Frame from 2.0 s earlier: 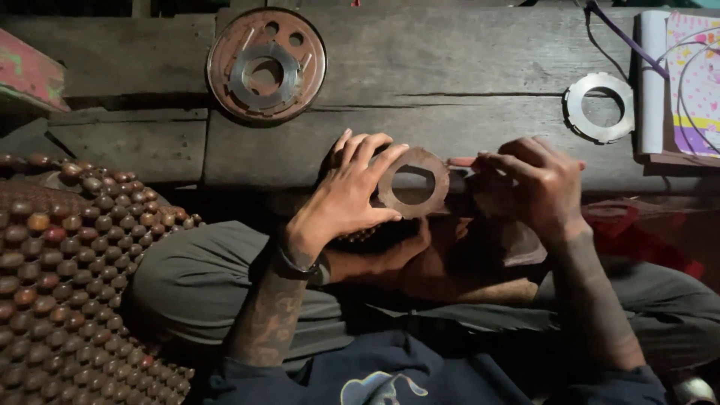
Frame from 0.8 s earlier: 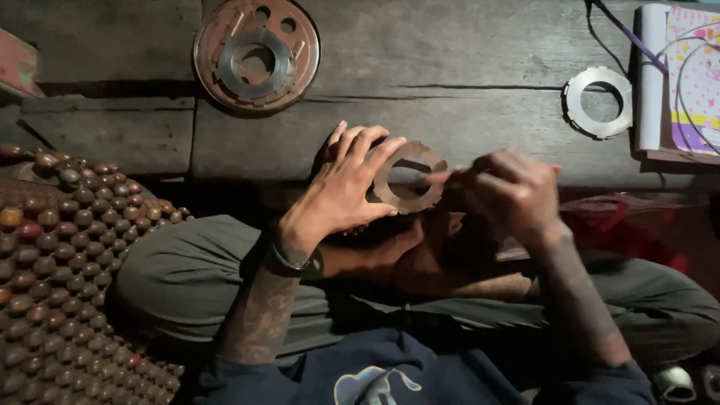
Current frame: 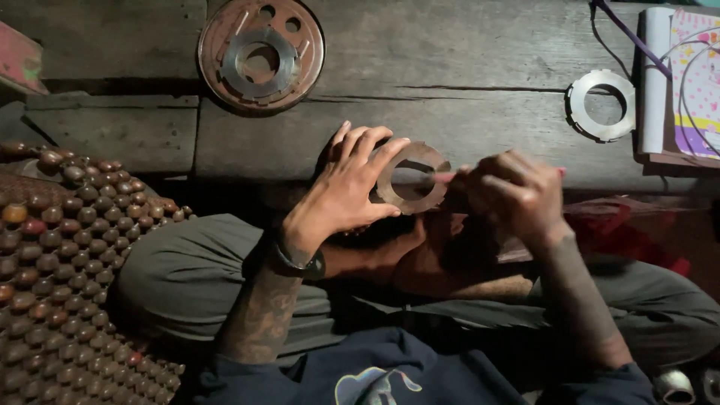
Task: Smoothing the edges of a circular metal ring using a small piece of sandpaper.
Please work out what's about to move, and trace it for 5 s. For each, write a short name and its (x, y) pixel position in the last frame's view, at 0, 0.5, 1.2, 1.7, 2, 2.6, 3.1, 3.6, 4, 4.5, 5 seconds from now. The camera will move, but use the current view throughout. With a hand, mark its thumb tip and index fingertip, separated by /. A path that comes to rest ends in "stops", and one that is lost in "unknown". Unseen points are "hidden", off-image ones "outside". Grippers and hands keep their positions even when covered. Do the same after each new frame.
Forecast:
pink toothbrush: (497, 174) (488, 176) (490, 175) (501, 169) (491, 177) (511, 166) (485, 179) (499, 170) (502, 170) (512, 166) (492, 174)
right hand: (466, 193)/(484, 187) (459, 183)/(475, 194) (459, 186)/(476, 193) (474, 174)/(489, 179) (461, 187)/(477, 189) (481, 163)/(494, 176) (455, 185)/(471, 193) (470, 168)/(482, 178) (474, 162)/(487, 178) (481, 157)/(486, 161) (460, 170)/(474, 186)

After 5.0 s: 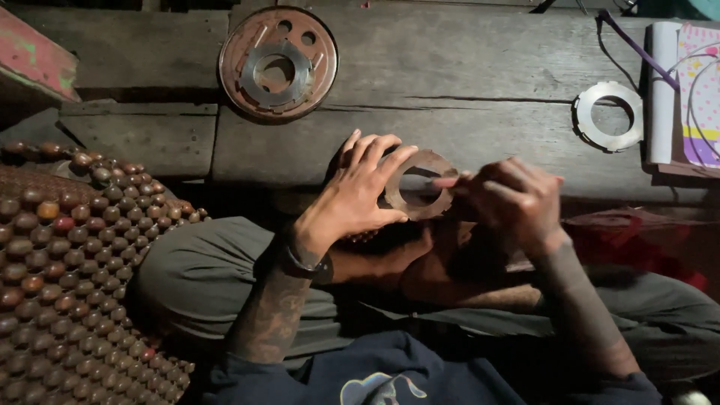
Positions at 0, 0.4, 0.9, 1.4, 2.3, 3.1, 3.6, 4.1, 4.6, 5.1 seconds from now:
pink toothbrush: (497, 181) (496, 181) (494, 182) (509, 174) (512, 174) (518, 173) (496, 182) (494, 181) (525, 165) (524, 166)
right hand: (466, 177)/(480, 193) (469, 183)/(481, 193) (461, 185)/(474, 193) (482, 170)/(495, 184) (478, 169)/(487, 174) (487, 169)/(497, 177) (467, 184)/(471, 189) (460, 185)/(471, 190) (482, 169)/(491, 169) (486, 175)/(491, 164)

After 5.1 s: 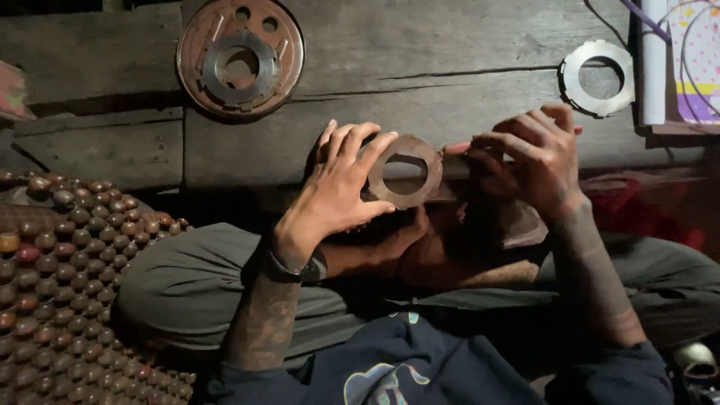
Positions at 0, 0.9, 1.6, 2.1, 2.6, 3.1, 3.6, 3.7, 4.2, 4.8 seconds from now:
pink toothbrush: (512, 139) (503, 148) (500, 149) (507, 145) (491, 158) (483, 164) (486, 162) (514, 144) (506, 148) (495, 157)
right hand: (473, 152)/(477, 140) (465, 160)/(475, 157) (460, 155)/(472, 153) (469, 154)/(479, 147) (452, 163)/(462, 161) (439, 175)/(454, 174) (444, 166)/(460, 169) (478, 147)/(487, 142) (469, 154)/(478, 146) (459, 161)/(472, 163)

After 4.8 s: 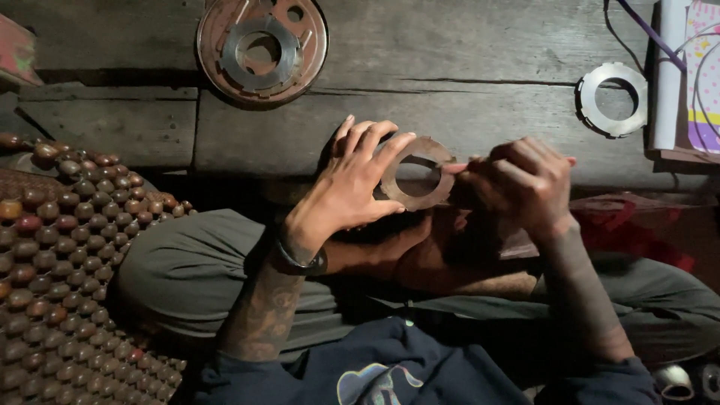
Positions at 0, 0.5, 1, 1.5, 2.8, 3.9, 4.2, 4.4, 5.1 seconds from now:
pink toothbrush: (509, 164) (501, 166) (499, 164) (488, 177) (465, 198) (496, 179) (494, 185) (518, 163) (510, 165)
right hand: (472, 165)/(485, 168) (460, 167)/(476, 170) (459, 170)/(466, 155) (451, 198)/(437, 163) (431, 208)/(433, 183) (460, 194)/(476, 176) (453, 196)/(480, 183) (467, 168)/(506, 169) (464, 164)/(493, 170)

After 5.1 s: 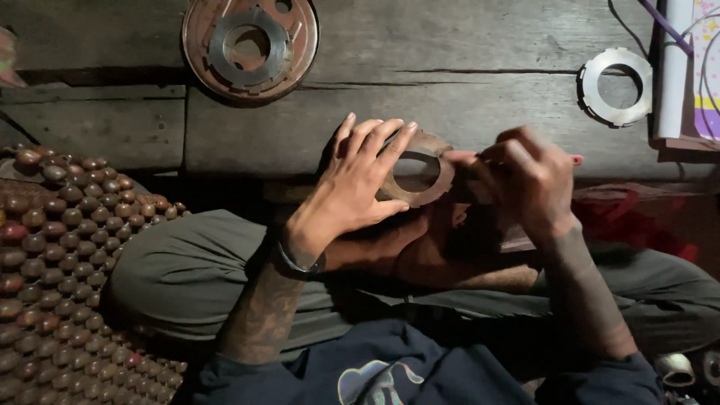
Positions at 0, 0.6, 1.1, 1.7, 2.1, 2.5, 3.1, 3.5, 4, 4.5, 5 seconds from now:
rusty notched metal ring: (416, 170) (416, 169) (415, 169) (414, 170) (414, 168) (416, 169) (415, 168) (417, 170) (418, 169) (421, 163) (431, 154)
pink toothbrush: (512, 158) (512, 156) (494, 168) (514, 158) (495, 172) (491, 181) (522, 158) (524, 154) (501, 165) (519, 145) (494, 157)
left hand: (407, 205)/(412, 123) (402, 212)/(414, 123) (401, 212)/(412, 124) (401, 213)/(412, 125) (403, 205)/(410, 125) (403, 204)/(412, 123) (401, 210)/(414, 123) (401, 211)/(415, 124) (406, 205)/(412, 123) (410, 200)/(412, 119) (407, 185)/(426, 115)
right hand: (464, 157)/(494, 163) (477, 150)/(489, 154) (454, 174)/(474, 176) (468, 165)/(489, 165) (453, 186)/(476, 180) (463, 199)/(473, 186) (483, 166)/(505, 163) (492, 157)/(500, 152) (460, 166)/(478, 168) (497, 139)/(505, 135) (462, 163)/(470, 153)

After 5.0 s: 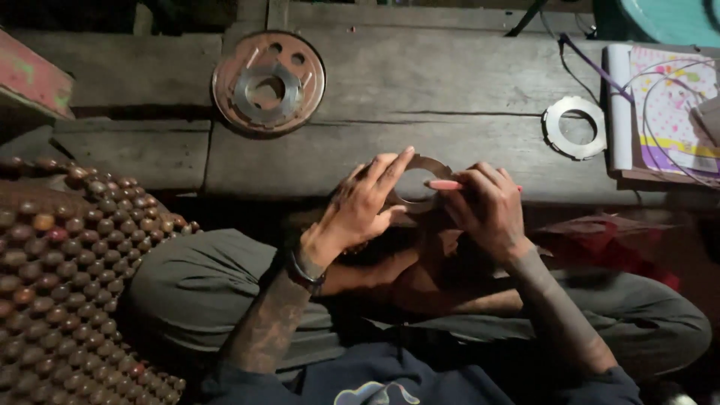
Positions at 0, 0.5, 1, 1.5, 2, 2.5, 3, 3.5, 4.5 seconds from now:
rusty notched metal ring: (419, 183) (442, 219) (435, 225) (430, 217) (430, 225) (426, 229) (428, 224) (427, 217) (430, 229)
pink toothbrush: (472, 186) (495, 186) (478, 204) (452, 231) (458, 210) (466, 202) (462, 214) (463, 231) (482, 187)
left hand: (399, 212)/(412, 150) (416, 258)/(444, 186) (412, 255)/(451, 189) (421, 256)/(438, 176) (428, 276)/(445, 194) (419, 274)/(438, 187) (422, 274)/(444, 185) (411, 256)/(441, 183) (413, 263)/(442, 197)
right hand: (445, 191)/(452, 182) (472, 194)/(478, 208) (461, 200)/(459, 188) (441, 239)/(445, 218) (448, 214)/(451, 206) (452, 198)/(458, 194) (451, 222)/(453, 208) (428, 239)/(429, 224) (459, 193)/(460, 183)

